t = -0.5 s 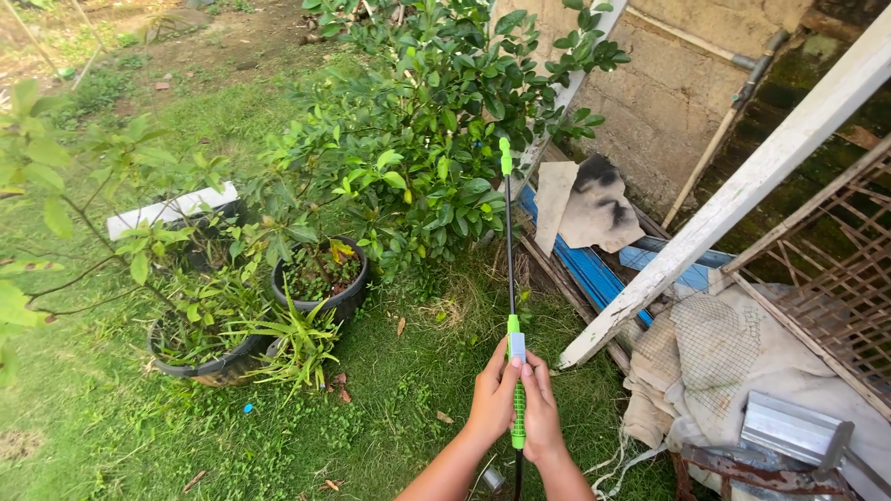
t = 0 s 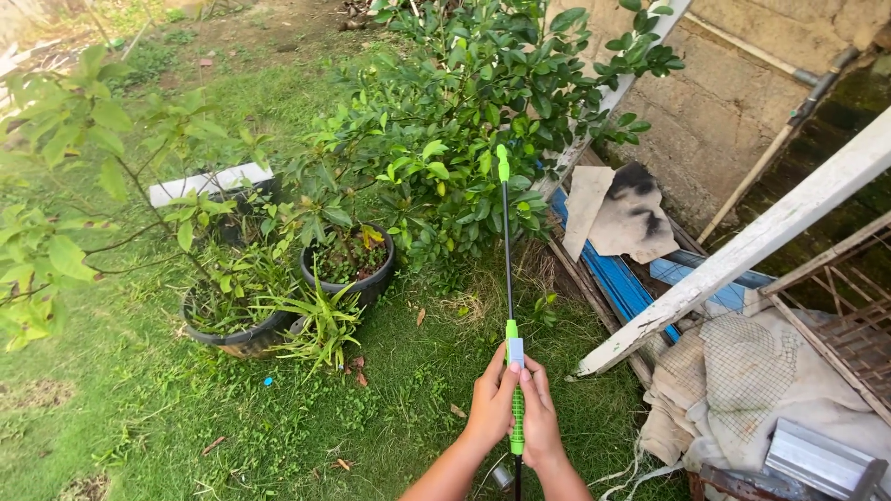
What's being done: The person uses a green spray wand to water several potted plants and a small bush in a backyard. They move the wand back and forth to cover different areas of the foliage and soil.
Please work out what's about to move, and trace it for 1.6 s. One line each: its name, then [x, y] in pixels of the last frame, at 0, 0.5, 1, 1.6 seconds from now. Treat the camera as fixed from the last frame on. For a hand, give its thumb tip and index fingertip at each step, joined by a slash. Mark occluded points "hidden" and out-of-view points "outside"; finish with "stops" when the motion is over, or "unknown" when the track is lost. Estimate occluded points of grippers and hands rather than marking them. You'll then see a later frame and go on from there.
green and black spray wand: [510, 303] [483, 310] [449, 309] [411, 315]
left hand: [515, 366]/[508, 339] [490, 372]/[484, 345] [457, 371]/[451, 341] [425, 374]/[416, 349]
right hand: [526, 373]/[513, 357] [502, 380]/[489, 364] [467, 378]/[458, 363] [438, 377]/[426, 366]

